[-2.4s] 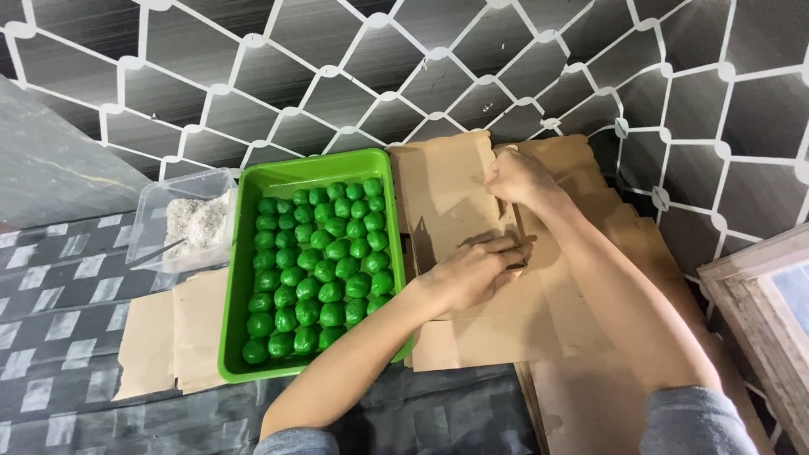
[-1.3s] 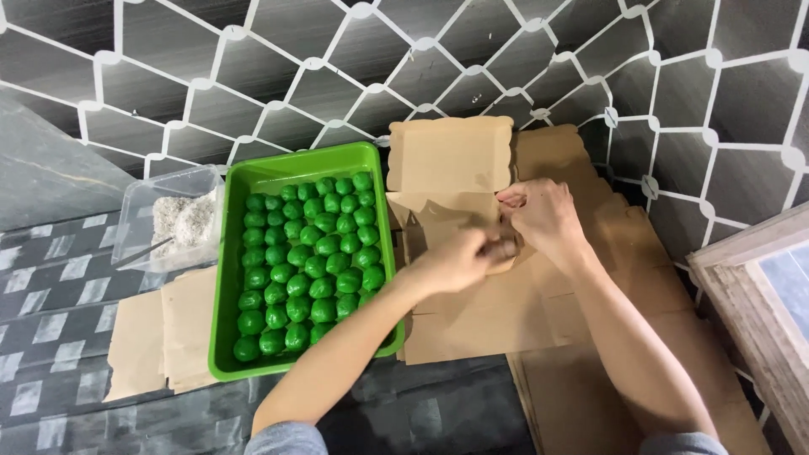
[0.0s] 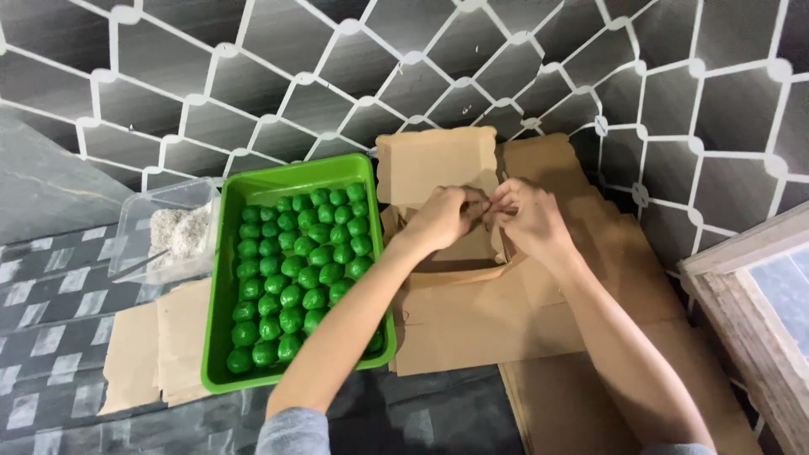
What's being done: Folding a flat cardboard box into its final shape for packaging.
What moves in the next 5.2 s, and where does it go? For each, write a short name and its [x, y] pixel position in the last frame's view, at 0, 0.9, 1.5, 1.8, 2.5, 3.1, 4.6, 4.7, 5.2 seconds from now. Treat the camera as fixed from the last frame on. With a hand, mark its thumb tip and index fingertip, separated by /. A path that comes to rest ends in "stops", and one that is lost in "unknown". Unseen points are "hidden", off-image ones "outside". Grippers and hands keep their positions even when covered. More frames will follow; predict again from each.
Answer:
left hand: [489, 208]/[495, 208] [484, 210]/[492, 205] [481, 228]/[490, 222] [479, 223]/[486, 214] [487, 220]/[483, 212] [484, 223]/[486, 220] [480, 233]/[482, 230] [473, 245]/[476, 239] [404, 208]/[397, 204]
right hand: [501, 219]/[492, 204] [497, 216]/[498, 197] [488, 215]/[498, 201] [485, 218]/[496, 203] [496, 215]/[498, 197] [496, 218]/[500, 203] [493, 227]/[493, 219] [489, 226]/[484, 217] [496, 217]/[501, 209]

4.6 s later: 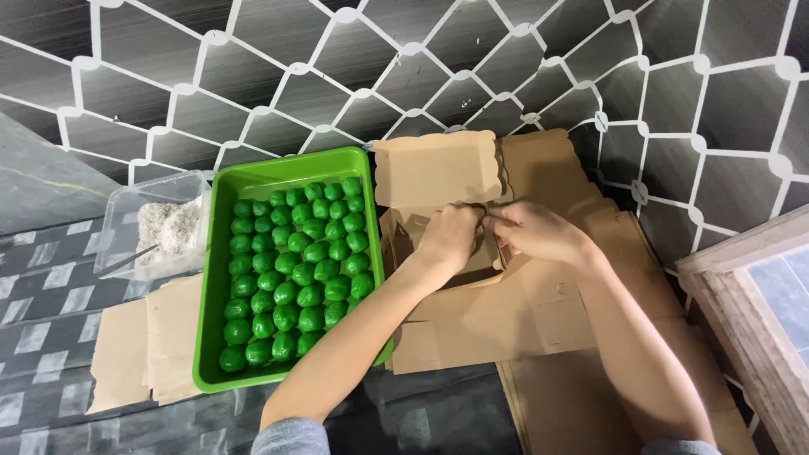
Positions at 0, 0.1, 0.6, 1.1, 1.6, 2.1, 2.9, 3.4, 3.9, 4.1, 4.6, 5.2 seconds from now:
brown cardboard box with scalloped lid: [439, 211] [441, 211] [452, 203] stops
left hand: [478, 230]/[480, 228] [471, 243]/[473, 236] [401, 205]/[394, 201] [393, 237]/[398, 209] [396, 242]/[406, 214] [405, 228]/[402, 220] [399, 219]/[401, 210] [411, 220]/[399, 200] [398, 209]/[397, 194] [398, 207]/[392, 197] [404, 222]/[406, 210] [391, 216]/[402, 209]
right hand: [492, 225]/[492, 216] [487, 224]/[483, 214] [494, 214]/[499, 207] [404, 264]/[408, 238] [404, 281]/[409, 224] [412, 276]/[403, 225] [423, 286]/[401, 241] [429, 288]/[401, 244] [432, 292]/[398, 247] [433, 292]/[403, 248] [424, 290]/[399, 234] [451, 288]/[393, 238]

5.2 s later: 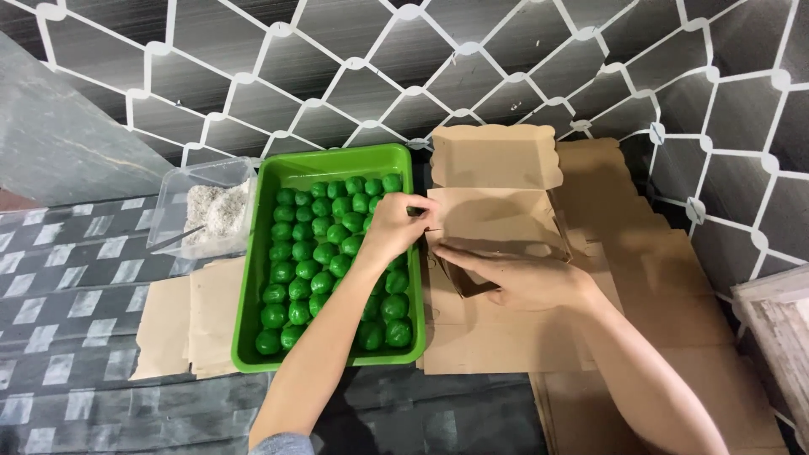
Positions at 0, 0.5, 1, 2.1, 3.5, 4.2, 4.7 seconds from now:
left hand: [431, 216]/[443, 210] [445, 220]/[443, 185] [439, 222]/[431, 200] [435, 226]/[432, 203] [445, 226]/[432, 209] [444, 221]/[436, 207] [443, 221]/[435, 196]
right hand: [491, 295]/[436, 239] [462, 289]/[454, 241] [446, 206]/[434, 199] [463, 215]/[451, 208] [458, 225]/[446, 216] [458, 230]/[447, 221] [485, 204]/[471, 210]

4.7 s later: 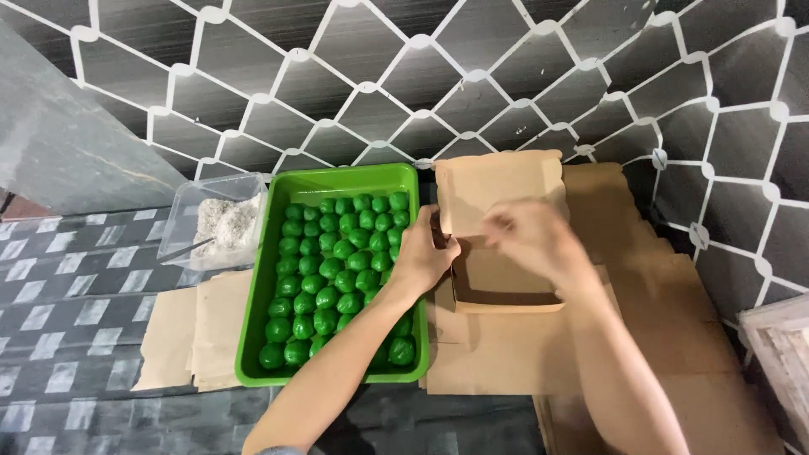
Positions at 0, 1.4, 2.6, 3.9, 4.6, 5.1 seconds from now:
brown cardboard box with scalloped lid: [503, 233] [525, 242] [522, 242] [524, 244] [511, 253] [511, 249]
left hand: [450, 240]/[442, 215] [446, 208]/[455, 205] [456, 216]/[457, 211] [463, 219]/[458, 201] [451, 215]/[450, 199] [449, 217]/[458, 195]
right hand: [492, 225]/[478, 230] [454, 219]/[451, 209] [467, 218]/[470, 203] [471, 213]/[463, 201] [564, 213]/[539, 194] [569, 213]/[548, 186]

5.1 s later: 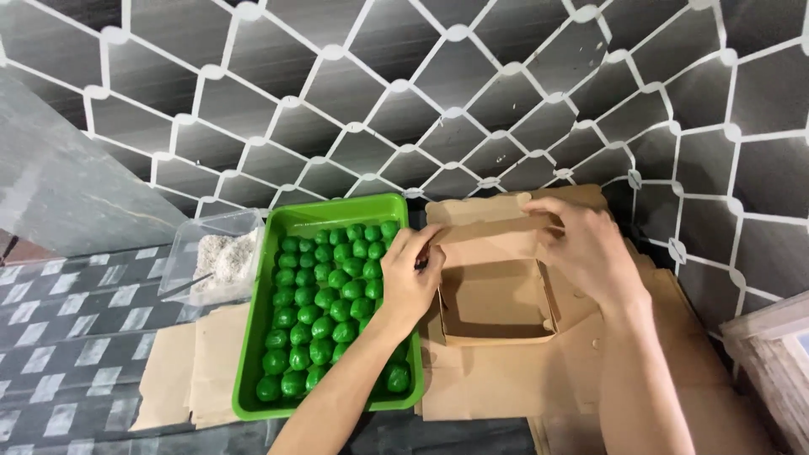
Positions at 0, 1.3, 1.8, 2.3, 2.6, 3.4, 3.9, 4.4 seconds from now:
brown cardboard box with scalloped lid: [494, 272] [482, 269] [480, 271] [479, 269] [479, 261] stops
left hand: [435, 243]/[442, 222] [566, 228]/[550, 226] [534, 227]/[530, 223] [534, 230]/[533, 220] [535, 228]/[534, 220] [527, 219]/[530, 211] [536, 221]/[531, 215] [538, 217]/[534, 222]
right hand: [546, 235]/[525, 210] [568, 236]/[549, 224] [557, 224]/[549, 215] [547, 223]/[536, 219] [541, 224]/[536, 219] [533, 221]/[541, 216] [554, 225]/[542, 222] [549, 230]/[548, 207]

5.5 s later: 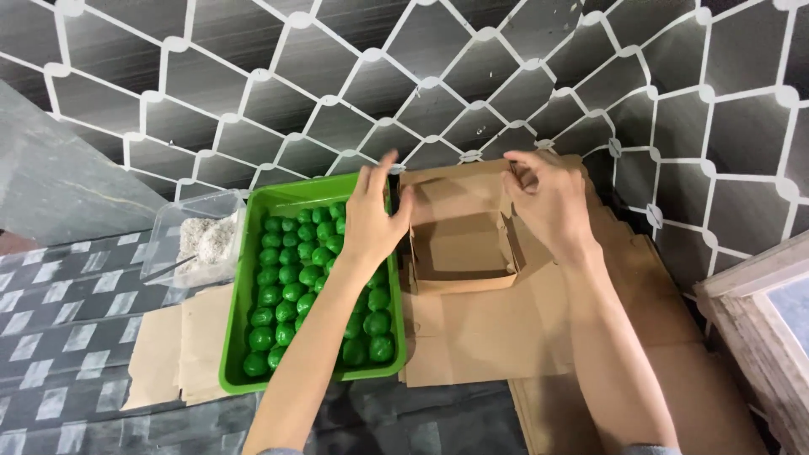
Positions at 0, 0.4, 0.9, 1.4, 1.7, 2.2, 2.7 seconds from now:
left hand: [405, 190]/[396, 153] [401, 191]/[409, 173] [407, 214]/[401, 208] [405, 217]/[401, 207] [410, 221]/[409, 209] [412, 222]/[410, 207] [405, 219]/[414, 210]
right hand: [511, 176]/[506, 159] [509, 184]/[505, 166] [500, 200]/[505, 207] [500, 208]/[508, 204] [514, 207]/[511, 210] [513, 219]/[511, 216] [511, 216]/[521, 232]

